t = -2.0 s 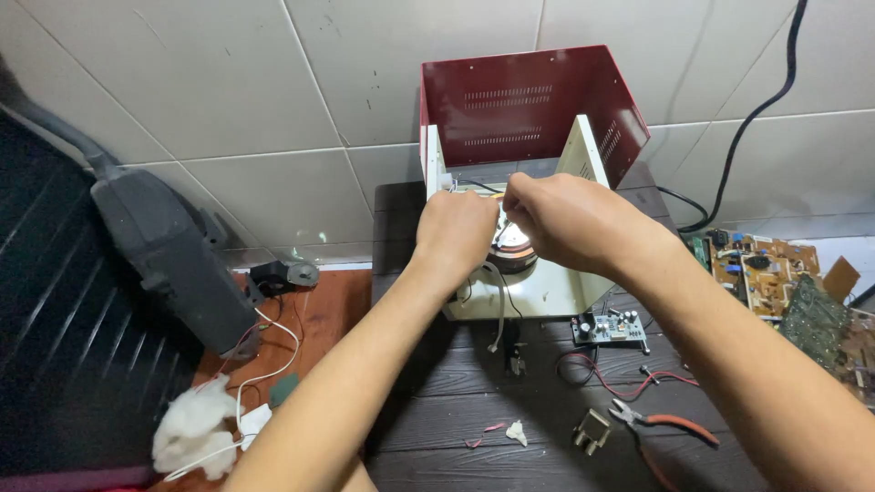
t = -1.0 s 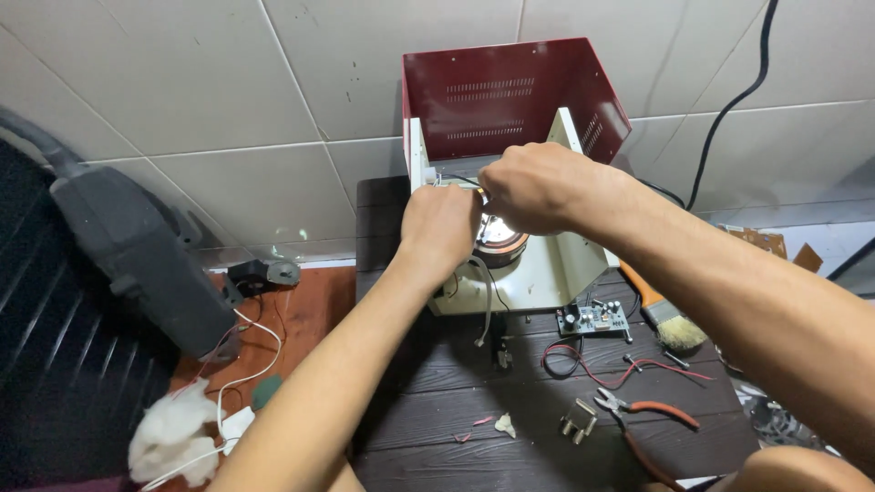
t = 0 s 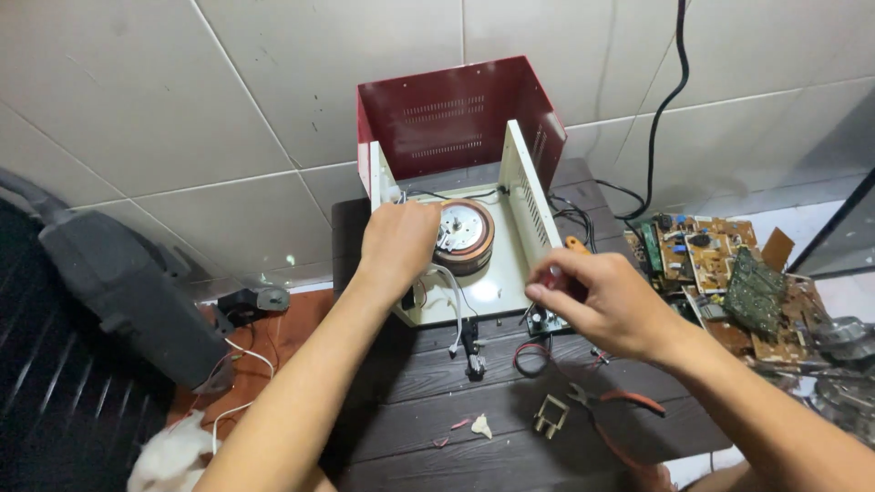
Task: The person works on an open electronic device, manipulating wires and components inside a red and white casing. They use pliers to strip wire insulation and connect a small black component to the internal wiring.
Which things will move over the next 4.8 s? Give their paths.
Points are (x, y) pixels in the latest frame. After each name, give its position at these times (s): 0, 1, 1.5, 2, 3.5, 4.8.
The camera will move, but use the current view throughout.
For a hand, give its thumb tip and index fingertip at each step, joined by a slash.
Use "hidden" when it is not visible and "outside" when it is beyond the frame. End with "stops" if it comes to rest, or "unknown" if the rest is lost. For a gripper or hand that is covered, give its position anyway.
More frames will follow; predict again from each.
red-handled screwdriver: (554, 279) (559, 372) (541, 367) stops
left hand: (415, 226)/(425, 228) (411, 231)/(451, 207) (403, 232)/(423, 217) (406, 231)/(426, 227) (416, 230)/(433, 231) (411, 236)/(433, 232)
right hand: (532, 292)/(529, 285) (568, 386)/(549, 391) (572, 383)/(554, 378) stops

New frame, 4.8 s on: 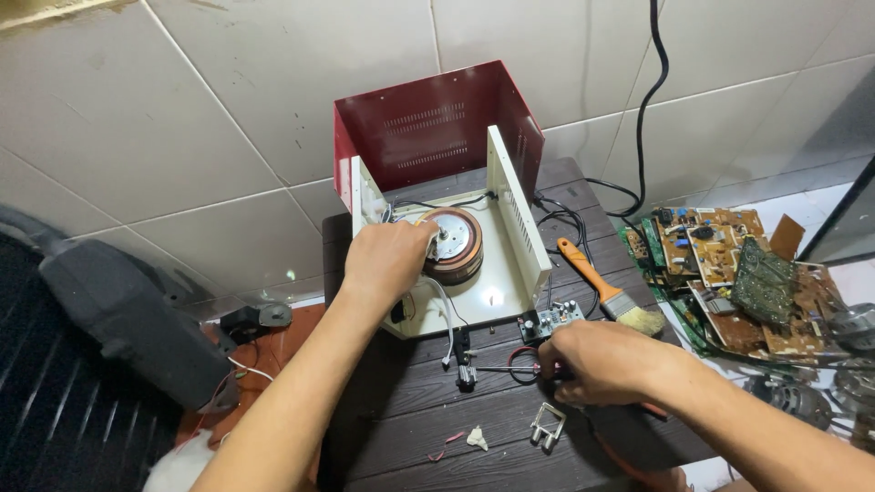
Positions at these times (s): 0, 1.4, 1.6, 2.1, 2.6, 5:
left hand: (396, 248)/(419, 242) (396, 247)/(418, 241) (390, 253)/(415, 239) (407, 241)/(421, 221) (407, 232)/(412, 227) (398, 252)/(411, 232)
right hand: (566, 393)/(549, 381) (566, 391)/(551, 382) (565, 392)/(551, 384) (552, 353)/(550, 352) (610, 224)/(605, 224) unknown

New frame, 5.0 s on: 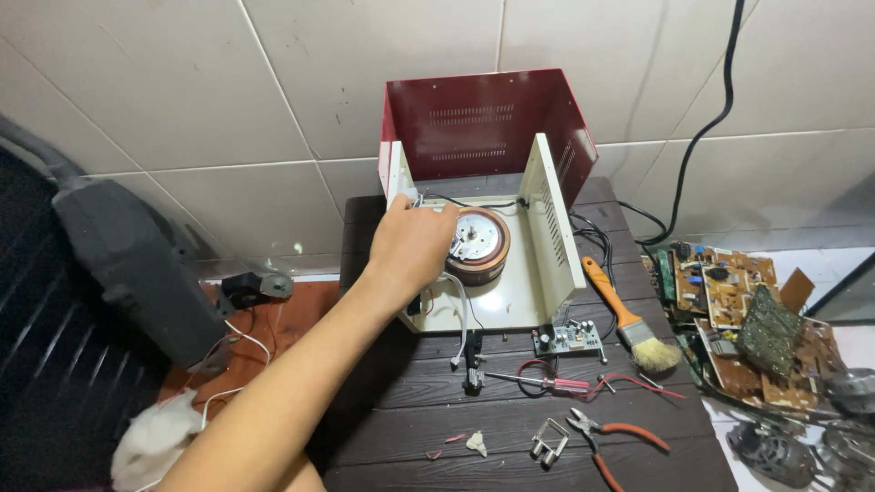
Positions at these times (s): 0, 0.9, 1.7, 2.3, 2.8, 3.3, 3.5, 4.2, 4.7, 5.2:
small black and metal arm component: (474, 365) (474, 363) (519, 320) (502, 294) (488, 272) (484, 235) stops
left hand: (426, 243)/(443, 225) (427, 236)/(443, 231) (444, 243)/(449, 225) (445, 233)/(461, 226) (458, 242)/(464, 237) (439, 228)/(449, 209) (437, 226)/(454, 209) (444, 232)/(471, 208) (450, 234)/(470, 214) (453, 236)/(466, 222)

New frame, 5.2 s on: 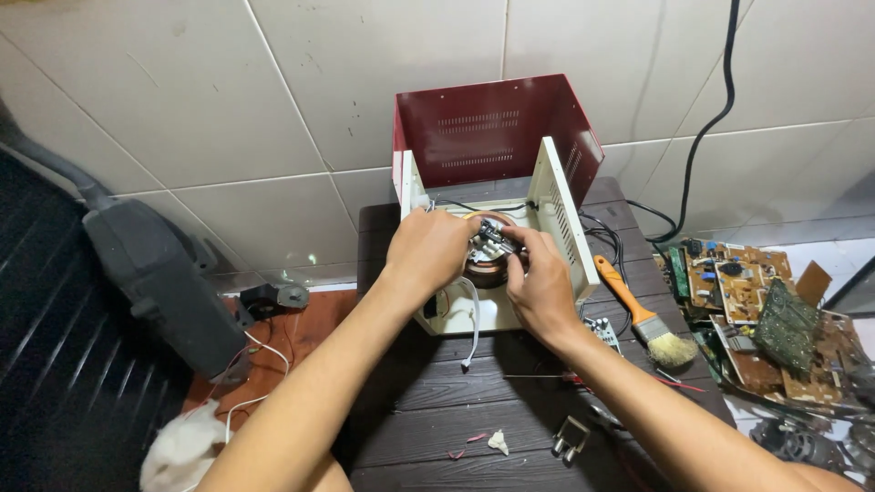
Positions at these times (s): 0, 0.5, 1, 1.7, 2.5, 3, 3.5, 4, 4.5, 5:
small black and metal arm component: (498, 238) (498, 242) (497, 243) (488, 245) (479, 246) stops
left hand: (464, 241)/(476, 228) (467, 245)/(475, 234) (457, 239)/(472, 230) (451, 239)/(467, 215) (451, 237)/(454, 226) (459, 247)/(457, 237) (467, 255)/(465, 246) (437, 234)/(445, 230) (448, 226)/(446, 219) (454, 237)/(455, 233)
right hand: (513, 256)/(506, 228) (510, 261)/(512, 227) (515, 267)/(519, 230) (511, 278)/(506, 242) (485, 281)/(480, 251) stops

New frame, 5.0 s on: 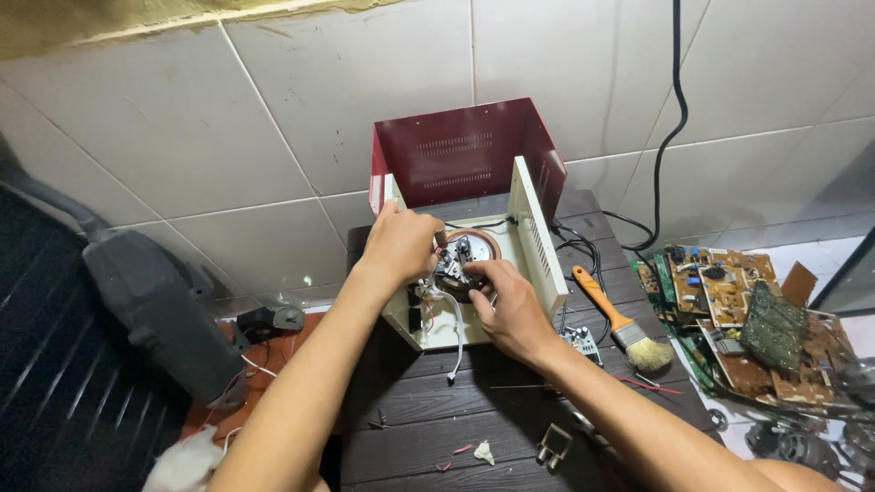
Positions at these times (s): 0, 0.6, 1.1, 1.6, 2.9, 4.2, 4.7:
small black and metal arm component: (458, 258) (459, 261) (461, 261) (467, 260) (473, 258) (499, 317) (493, 309)
left hand: (436, 255)/(437, 250) (438, 282)/(443, 271) (443, 280)/(450, 267) (431, 261)/(437, 248) (431, 254)/(439, 246) (430, 263)/(440, 261) (432, 292)/(426, 288)
right hand: (472, 294)/(464, 268) (472, 296)/(463, 268) (472, 297)/(465, 265) (469, 291)/(476, 251) (480, 277)/(484, 251) (503, 329)/(507, 304) (500, 322)/(498, 299)

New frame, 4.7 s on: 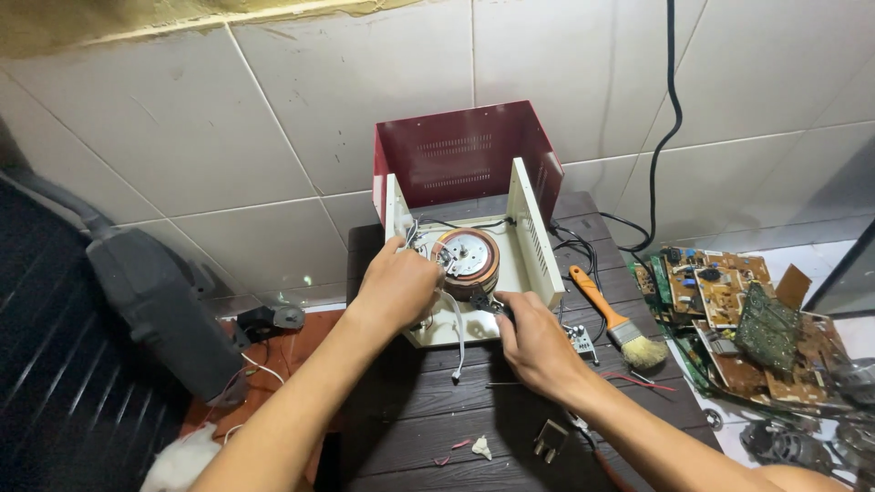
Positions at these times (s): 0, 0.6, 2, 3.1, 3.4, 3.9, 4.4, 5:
small black and metal arm component: (492, 306) (478, 310) (491, 294) (485, 292) (486, 300) (487, 319) (472, 340) (484, 347)
white cable with connector: (459, 327) (453, 317) (408, 282) (439, 331) stops
left hand: (432, 289)/(426, 285) (431, 278)/(428, 258) (415, 266)/(423, 262) (463, 294)/(465, 265) (465, 296)/(462, 282) (473, 319)/(464, 318) (472, 344)/(476, 342) (484, 350)/(481, 341)
right hand: (499, 318)/(497, 296) (487, 323)/(482, 293) (495, 316)/(489, 283) (495, 312)/(494, 278) (489, 323)/(489, 289) (487, 340)/(488, 312) (488, 362)/(480, 347) (493, 347)/(488, 351)

